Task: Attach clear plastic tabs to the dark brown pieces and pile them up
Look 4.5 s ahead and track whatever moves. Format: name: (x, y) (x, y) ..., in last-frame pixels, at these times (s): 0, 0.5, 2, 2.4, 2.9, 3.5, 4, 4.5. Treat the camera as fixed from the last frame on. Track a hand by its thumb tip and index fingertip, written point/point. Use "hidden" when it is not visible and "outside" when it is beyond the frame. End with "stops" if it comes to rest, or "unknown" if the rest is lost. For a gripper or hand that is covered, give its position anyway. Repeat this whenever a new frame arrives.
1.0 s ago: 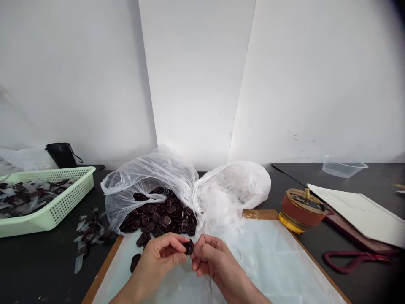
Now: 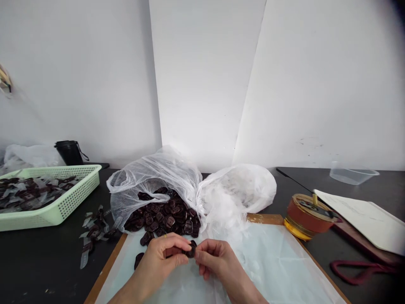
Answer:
left hand: (187, 258)/(192, 251) (189, 256)/(194, 251) (189, 254)/(188, 233) (189, 259)/(186, 233) (188, 256)/(186, 235) (189, 256)/(191, 246) (189, 255)/(192, 241) (193, 260)/(194, 243)
right hand: (192, 251)/(194, 259) (194, 250)/(193, 247) (192, 255)/(199, 247) (191, 256)/(190, 248) (189, 253)/(190, 258) (199, 242)/(196, 252) (196, 241)/(197, 248) (192, 244)/(201, 247)

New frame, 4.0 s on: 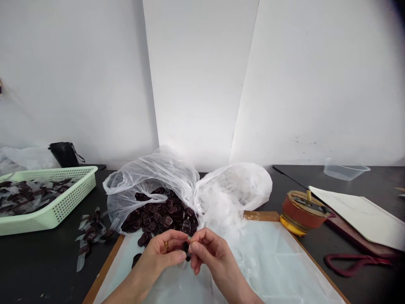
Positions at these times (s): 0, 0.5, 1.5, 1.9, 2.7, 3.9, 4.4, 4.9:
dark brown plastic piece: (186, 250) (189, 252) (190, 250) (191, 248) (188, 256) (192, 256) hidden hidden
left hand: (187, 254)/(189, 240) (191, 259)/(191, 242) (191, 256)/(191, 240) (192, 256)/(191, 239) (180, 252)/(178, 224) (185, 253)/(193, 246) (111, 212)/(116, 214) unknown
right hand: (193, 239)/(194, 247) (189, 243)/(198, 246) (192, 242)/(198, 241) (193, 243)/(198, 237) (191, 263)/(184, 252) (187, 260)/(185, 254) (216, 225)/(215, 230) (242, 253)/(237, 248)

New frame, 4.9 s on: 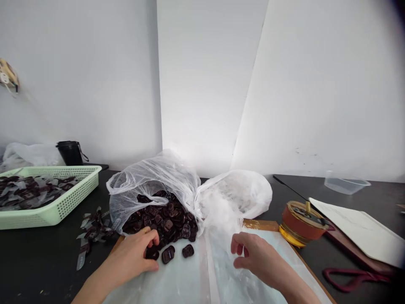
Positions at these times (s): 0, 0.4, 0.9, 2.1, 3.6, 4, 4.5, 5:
clear plastic tab: hidden hidden (224, 227) (191, 246) (202, 237) stops
right hand: (241, 261)/(236, 255) (233, 262)/(227, 258) (225, 225)/(228, 231) (195, 252)/(197, 252) (208, 237)/(208, 240) (209, 238)/(208, 242) stops

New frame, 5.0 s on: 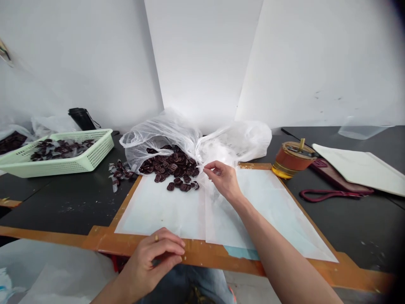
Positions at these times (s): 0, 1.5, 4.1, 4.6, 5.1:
dark brown plastic piece: hidden (185, 184) hidden (184, 182) (185, 174)
clear plastic tab: (202, 170) (195, 173) (190, 176) stops
left hand: (178, 255)/(185, 258) (181, 186)/(188, 184) unknown
right hand: (207, 170)/(205, 172) (197, 172)/(197, 176) (196, 176)/(190, 181) (196, 180)/(188, 180) (198, 179)/(191, 181)

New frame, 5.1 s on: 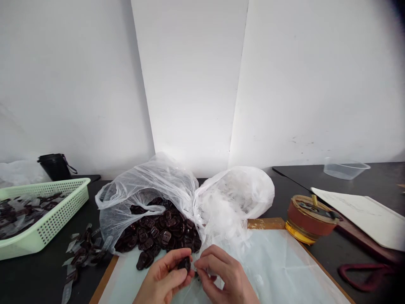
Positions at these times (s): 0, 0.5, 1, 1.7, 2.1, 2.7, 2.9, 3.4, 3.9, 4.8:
dark brown plastic piece: (184, 265) (187, 262) (188, 263) (189, 263) (190, 265) (190, 263) (193, 265) (192, 267) (190, 269) (191, 266)
left hand: (190, 264)/(189, 251) (191, 266)/(190, 252) (190, 268)/(191, 253) (190, 270)/(191, 253) (191, 273)/(192, 255) (190, 270)/(191, 257) (191, 270)/(193, 259) (195, 274)/(190, 264) (194, 275)/(192, 266) (194, 268)/(194, 259)
right hand: (203, 270)/(193, 276) (203, 270)/(196, 275) (204, 265)/(197, 270) (200, 270)/(194, 277) (204, 267)/(200, 280) (205, 267)/(202, 280) (205, 267)/(202, 281) (204, 270)/(200, 281) (198, 269)/(194, 269) (194, 269)/(191, 278)

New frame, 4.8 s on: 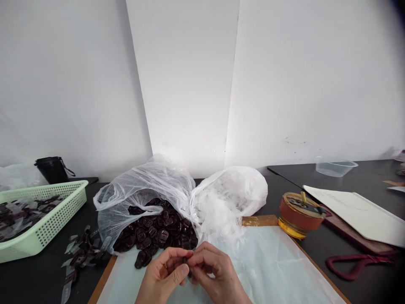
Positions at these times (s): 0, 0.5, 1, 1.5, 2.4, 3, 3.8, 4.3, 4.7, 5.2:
dark brown plastic piece: (187, 262) (188, 257) (188, 256) (191, 266) (193, 269) (193, 268) (189, 261) stops
left hand: (189, 263)/(190, 255) (189, 263)/(191, 249) (186, 259)/(189, 245) (190, 264)/(194, 250) (194, 273)/(194, 258) (194, 273)/(192, 257) (191, 264)/(188, 250) (193, 267)/(187, 251) (193, 271)/(189, 253) (189, 265)/(188, 253)
right hand: (189, 265)/(187, 273) (191, 267)/(187, 273) (193, 262)/(190, 268) (195, 251)/(196, 255) (194, 266)/(199, 254) (194, 264)/(202, 258) (196, 267)/(189, 274) (196, 266)/(191, 274) (197, 266)/(192, 279) (195, 264)/(190, 276)

